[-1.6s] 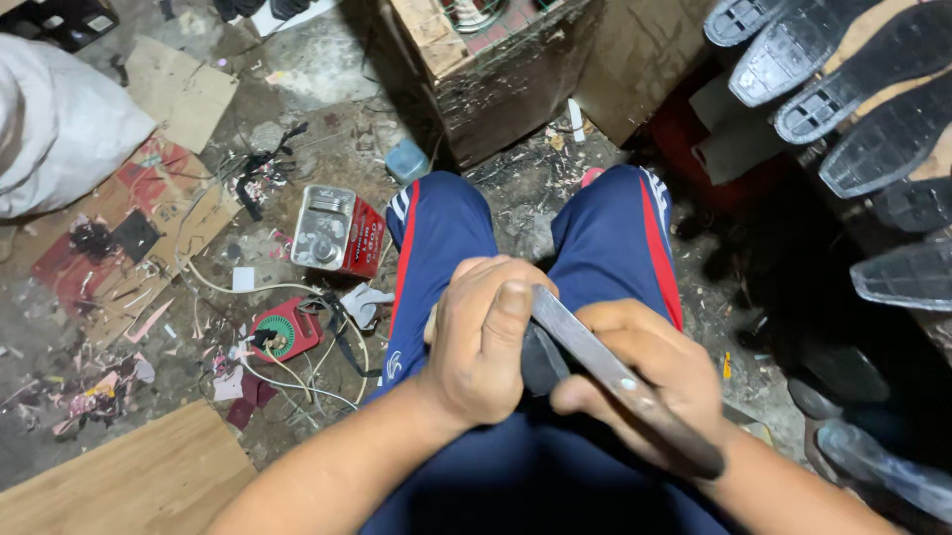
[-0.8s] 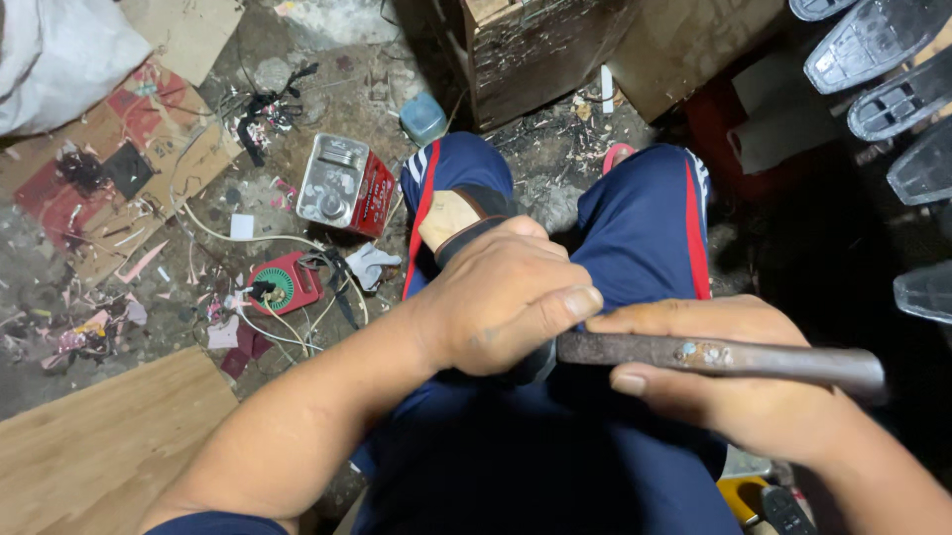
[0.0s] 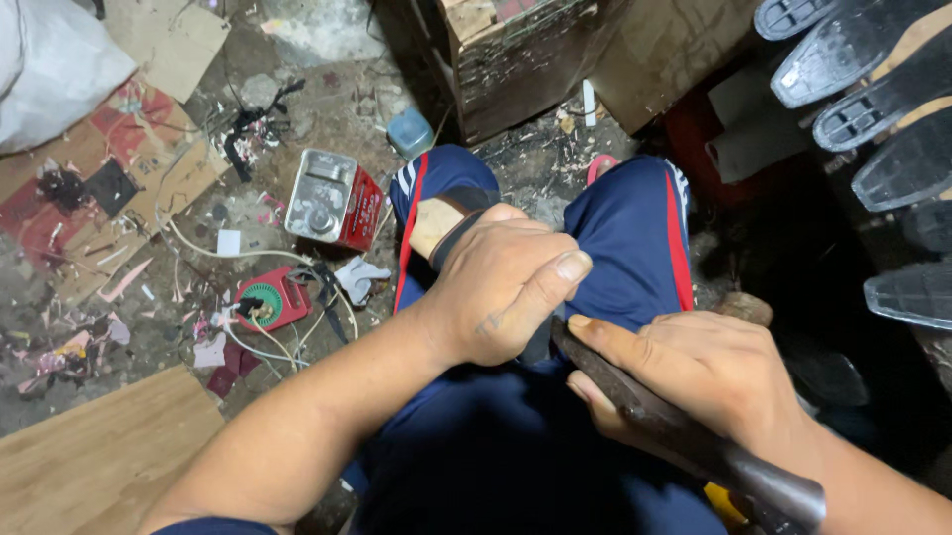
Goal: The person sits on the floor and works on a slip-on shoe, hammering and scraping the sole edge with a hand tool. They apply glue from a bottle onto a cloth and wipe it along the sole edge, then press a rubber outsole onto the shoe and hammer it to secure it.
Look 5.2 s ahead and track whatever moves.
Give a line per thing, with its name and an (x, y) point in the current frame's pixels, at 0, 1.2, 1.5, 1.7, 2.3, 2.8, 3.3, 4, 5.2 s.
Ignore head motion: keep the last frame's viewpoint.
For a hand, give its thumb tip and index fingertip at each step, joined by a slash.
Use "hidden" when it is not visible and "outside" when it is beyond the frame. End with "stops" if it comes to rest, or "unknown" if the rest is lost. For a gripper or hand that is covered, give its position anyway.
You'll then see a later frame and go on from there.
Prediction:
black slip-on shoe on a wooden last: (458, 232) (550, 258) (546, 258) (543, 255) (547, 254) (544, 255) (533, 250) stops
cobbler's hammer: (677, 428) (675, 318) (649, 266) (652, 277) (638, 231) (626, 181) (606, 206) (605, 192) (584, 191)
left hand: (576, 265)/(555, 294) (530, 209)/(495, 175) (528, 214)/(491, 176) (524, 211)/(489, 173) (528, 189)/(494, 163) (503, 187)/(491, 168) (510, 183)/(491, 160) (494, 182)/(492, 162) (508, 191)/(504, 162)
right hand: (588, 385)/(583, 329) (615, 310)/(637, 311) (594, 277)/(613, 282) (595, 277)/(616, 281) (583, 249)/(627, 259) (573, 222)/(604, 232) (548, 228)/(589, 238) (560, 232)/(590, 239) (548, 233)/(574, 221)

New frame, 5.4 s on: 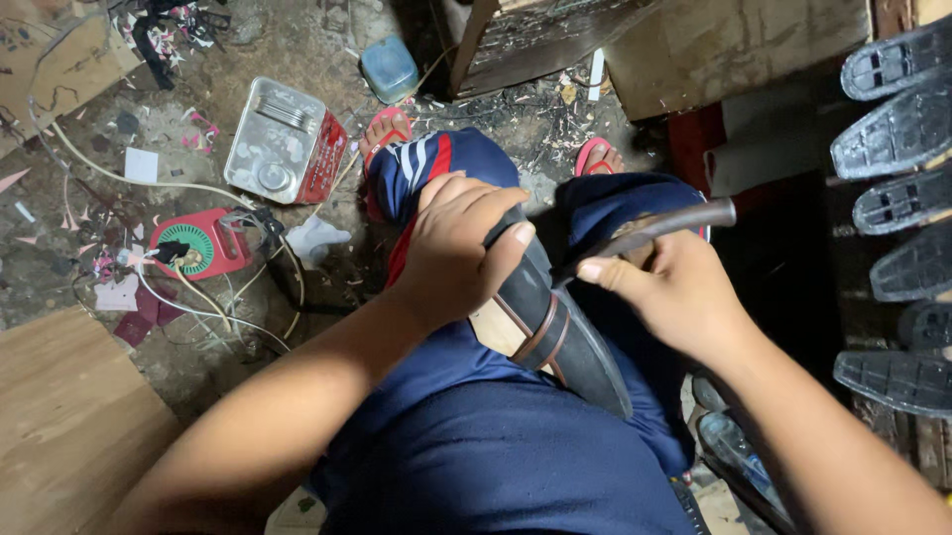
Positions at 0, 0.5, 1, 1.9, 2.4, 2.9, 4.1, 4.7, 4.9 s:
black slip-on shoe on a wooden last: (547, 320) (542, 332) (537, 326) (530, 320) (529, 327) (531, 342) (539, 349) (527, 358) (528, 359)
cobbler's hammer: (640, 238) (639, 374) (638, 388) (620, 366) (621, 390) (618, 398) (715, 430) (636, 381) (634, 377)
left hand: (526, 231)/(522, 193) (532, 241)/(525, 203) (528, 236)/(522, 203) (525, 236)/(521, 203) (523, 247)/(518, 212) (521, 261)/(516, 224) (520, 259)/(516, 219) (479, 278)/(485, 235) (499, 327)/(483, 237)
right hand: (585, 270)/(610, 276) (591, 357)/(630, 362) (588, 359)/(630, 368) (573, 340)/(610, 351) (575, 376)/(612, 379) (577, 389)/(611, 385) (647, 429)/(682, 435) (649, 401)/(644, 367) (649, 400)/(642, 364)

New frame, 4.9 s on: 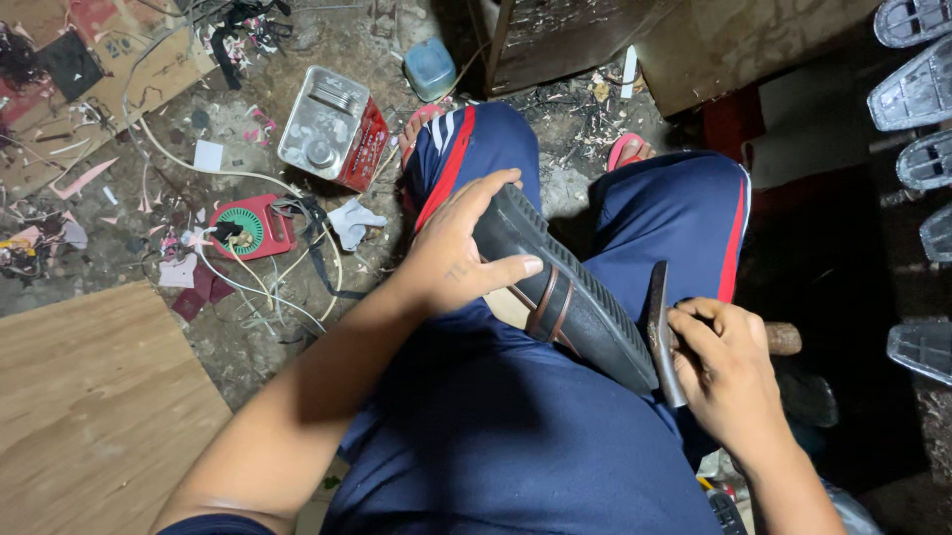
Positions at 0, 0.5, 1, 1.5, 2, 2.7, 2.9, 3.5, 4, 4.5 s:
black slip-on shoe on a wooden last: (553, 294) (552, 312) (572, 334) (573, 343) (470, 223) (477, 303) (477, 294) (480, 288) (475, 304) (475, 304)
cobbler's hammer: (663, 334) (671, 322) (676, 319) (676, 317) (656, 339) (696, 318) stops
small white cloth: (354, 223) (354, 223) (354, 223) (354, 223) (354, 223) (354, 223) (354, 223) (353, 210) (393, 140) (522, 147)
plastic bottle with yellow cap: hidden hidden hidden hidden hidden hidden hidden hidden (429, 112) (510, 168)
left hand: (525, 260)/(513, 176) (505, 228)/(532, 208) (557, 349)/(580, 254) (563, 309)/(565, 245) (408, 237)/(387, 198) (384, 222)/(402, 216) (332, 205)/(328, 207) (350, 196)/(335, 177) (357, 170)/(338, 103) (562, 209)/(534, 30)
right hand: (679, 355)/(671, 315) (677, 339)/(678, 302) (677, 335)/(682, 306) (677, 336)/(682, 304) (663, 371)/(693, 372) (523, 329)/(521, 251) (525, 319)/(526, 246) (519, 315)/(525, 240) (520, 245)/(528, 156) (571, 188)/(572, 143)

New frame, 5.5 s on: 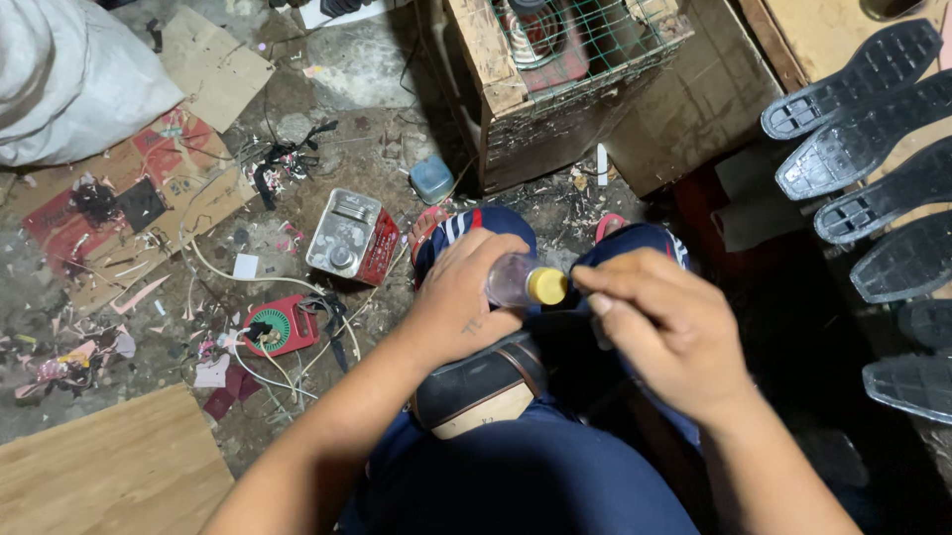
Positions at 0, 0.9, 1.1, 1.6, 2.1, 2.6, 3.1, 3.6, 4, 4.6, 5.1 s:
black slip-on shoe on a wooden last: (479, 386) (479, 386) (479, 386) (479, 386) (479, 386) (479, 386) (479, 386) (479, 386) (522, 366) (535, 308) (571, 307)
small white cloth: (601, 327) (555, 316) (544, 322) (548, 312) (543, 315) (564, 339) (570, 350) (563, 347) (593, 360) (616, 377) (582, 384)
plastic bottle with yellow cap: (515, 279) (458, 254) (446, 247) (450, 248) (444, 261) (335, 282) (366, 306) stops
left hand: (514, 316)/(522, 251) (480, 272)/(513, 222) (472, 262)/(515, 211) (472, 262)/(511, 210) (486, 276)/(516, 224) (364, 271)/(332, 251) (371, 295)/(359, 279) (399, 311)/(437, 329) (504, 350)/(507, 355) (496, 347)/(544, 305) (527, 356)/(567, 298)
right hand: (604, 300)/(590, 272) (574, 301)/(567, 286) (560, 301)/(556, 287) (568, 299)/(564, 281) (563, 298)/(558, 282) (576, 316)/(573, 299) (571, 331)/(567, 315) (574, 321)/(568, 308) (622, 336)/(608, 319) (649, 372)/(637, 354) (591, 398)/(594, 379)

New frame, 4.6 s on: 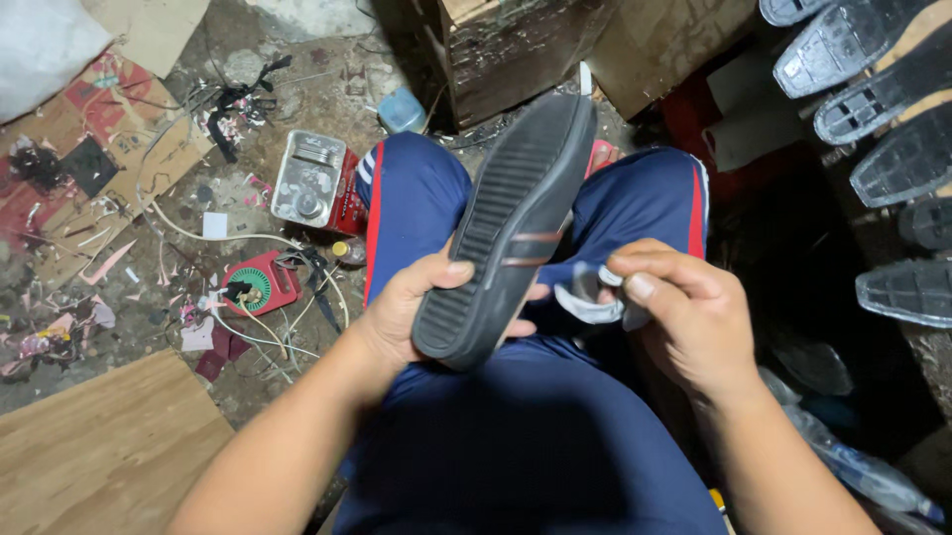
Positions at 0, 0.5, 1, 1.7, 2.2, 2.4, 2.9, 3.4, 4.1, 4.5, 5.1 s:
black slip-on shoe on a wooden last: (506, 230) (542, 225) (542, 235) (533, 212) (526, 197) (471, 169) (429, 181) (434, 179) (501, 214) (505, 236) (536, 256)
small white cloth: (595, 297) (555, 306) (540, 334) (524, 310) (531, 294) (572, 367) (537, 303) (580, 321) (570, 246) (603, 254) (616, 177)
left hand: (462, 273)/(515, 227) (493, 278)/(537, 216) (496, 283)/(549, 239) (477, 280)/(533, 224) (482, 273)/(534, 198) (450, 268)/(528, 212) (455, 265)/(500, 195) (436, 203)/(474, 173) (497, 251)/(536, 237) (467, 298)/(550, 265) (518, 326)/(574, 253)
right hand: (629, 288)/(616, 270) (564, 317)/(565, 296) (554, 329)/(550, 313) (536, 322)/(534, 304) (538, 308)/(540, 300) (560, 343)/(559, 321) (545, 312)/(548, 297) (569, 310)/(562, 298) (563, 238)/(562, 227) (615, 252)/(619, 231) (626, 173)/(641, 163)

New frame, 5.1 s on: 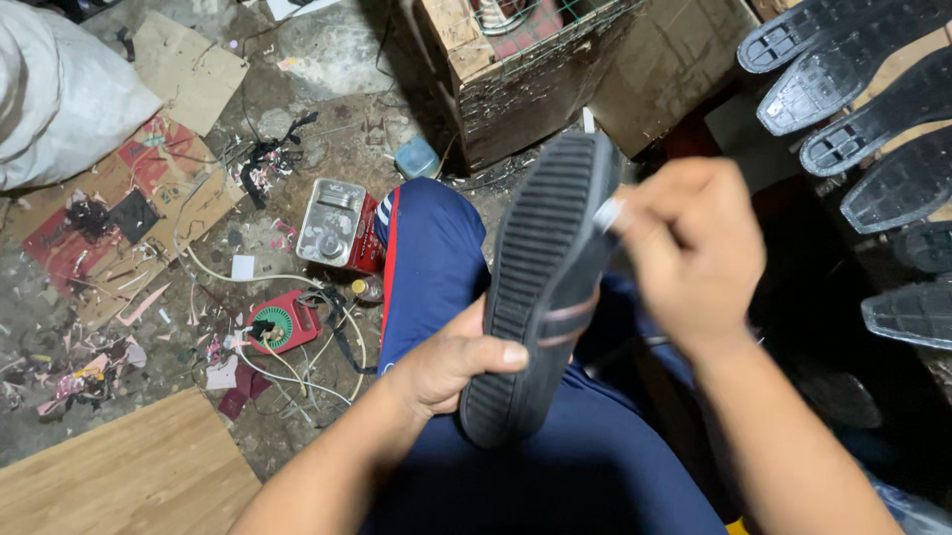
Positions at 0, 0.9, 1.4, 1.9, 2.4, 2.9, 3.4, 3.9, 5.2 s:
black slip-on shoe on a wooden last: (538, 290) (530, 268) (490, 233) (452, 208) (444, 232) (461, 255) (463, 262) (455, 283) (477, 285)
small white cloth: (607, 215) (608, 256) (554, 289) (569, 325) (556, 313) (565, 289) (549, 285) (545, 324) (550, 316)
left hand: (522, 354)/(574, 286) (505, 295)/(506, 215) (475, 262)/(456, 192) (426, 243)/(403, 170) (389, 223)/(434, 202) (406, 242)/(446, 219) (406, 249)/(441, 231) (392, 276)/(429, 251) (528, 368)/(483, 235)
right hand: (617, 212)/(629, 203) (619, 250)/(611, 235) (558, 319)/(554, 296) (586, 346)/(575, 327) (568, 345)/(552, 315) (561, 331)/(547, 306) (564, 323)/(559, 292) (558, 335)/(557, 314) (517, 244)/(526, 240)

